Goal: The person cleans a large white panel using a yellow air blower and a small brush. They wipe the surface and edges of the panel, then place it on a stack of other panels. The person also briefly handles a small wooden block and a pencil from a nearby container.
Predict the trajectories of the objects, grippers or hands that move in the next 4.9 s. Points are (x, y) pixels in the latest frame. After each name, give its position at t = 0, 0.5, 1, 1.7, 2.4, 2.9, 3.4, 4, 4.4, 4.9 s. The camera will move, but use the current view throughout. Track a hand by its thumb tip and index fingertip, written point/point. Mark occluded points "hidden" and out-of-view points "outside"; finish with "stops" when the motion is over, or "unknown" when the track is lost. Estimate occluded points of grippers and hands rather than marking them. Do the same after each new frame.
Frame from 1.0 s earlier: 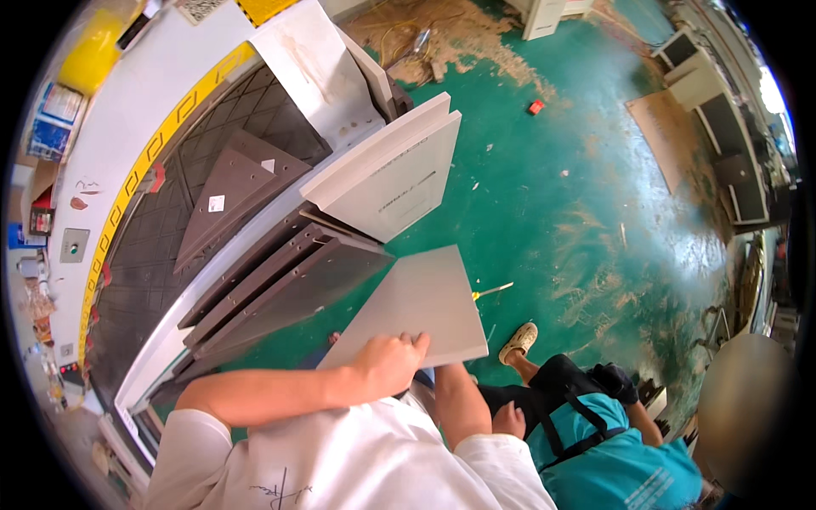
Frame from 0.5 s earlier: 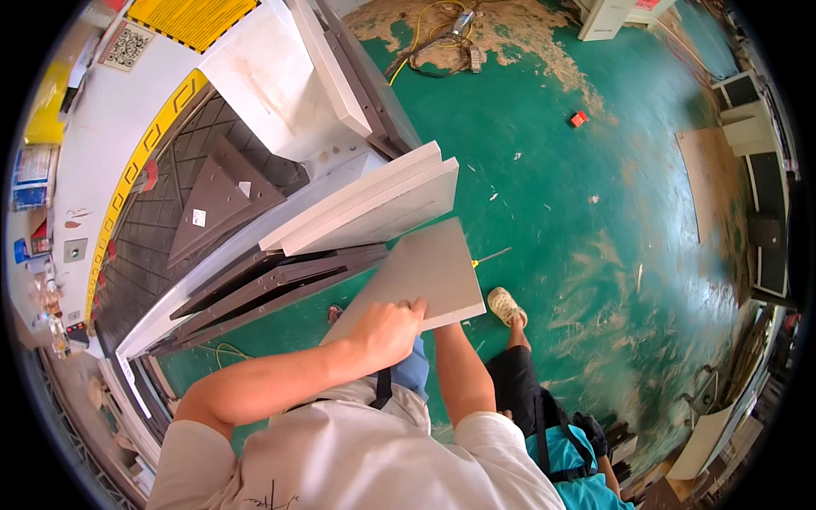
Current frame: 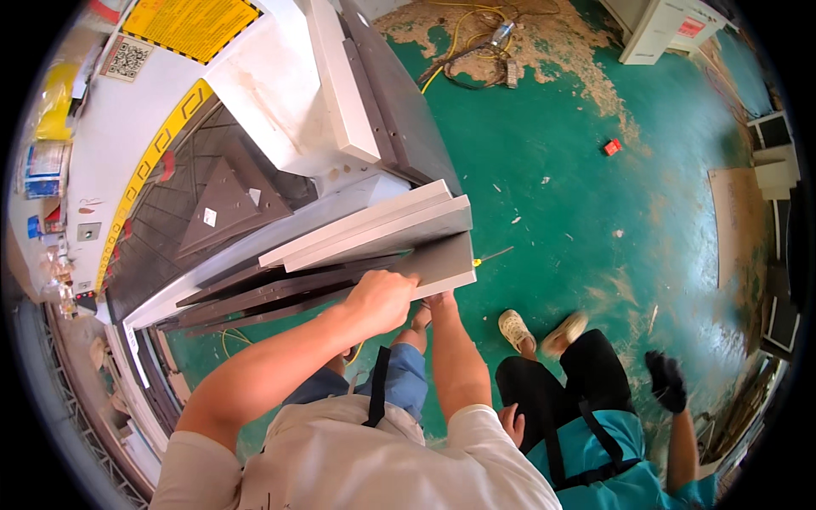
large white panel: (431, 263) (405, 232) (420, 230) stops
yellow air blower gun with hose: (477, 263) (447, 250) (456, 362) (452, 416) (456, 436) (441, 435) (411, 449) (416, 436) (419, 422) (401, 408)
left hand: (402, 301)/(408, 283) (349, 285)/(356, 262) (343, 279)/(349, 251) outside outside outside outside outside outside outside
right hand: (451, 253)/(435, 247) (425, 252)/(420, 240) (451, 373)/(453, 378) (434, 420)/(440, 423) (452, 448)/(456, 447) (431, 444)/(433, 443) (407, 460)/(413, 460) (417, 447)/(413, 440) (418, 432)/(415, 424) (399, 420)/(395, 406)

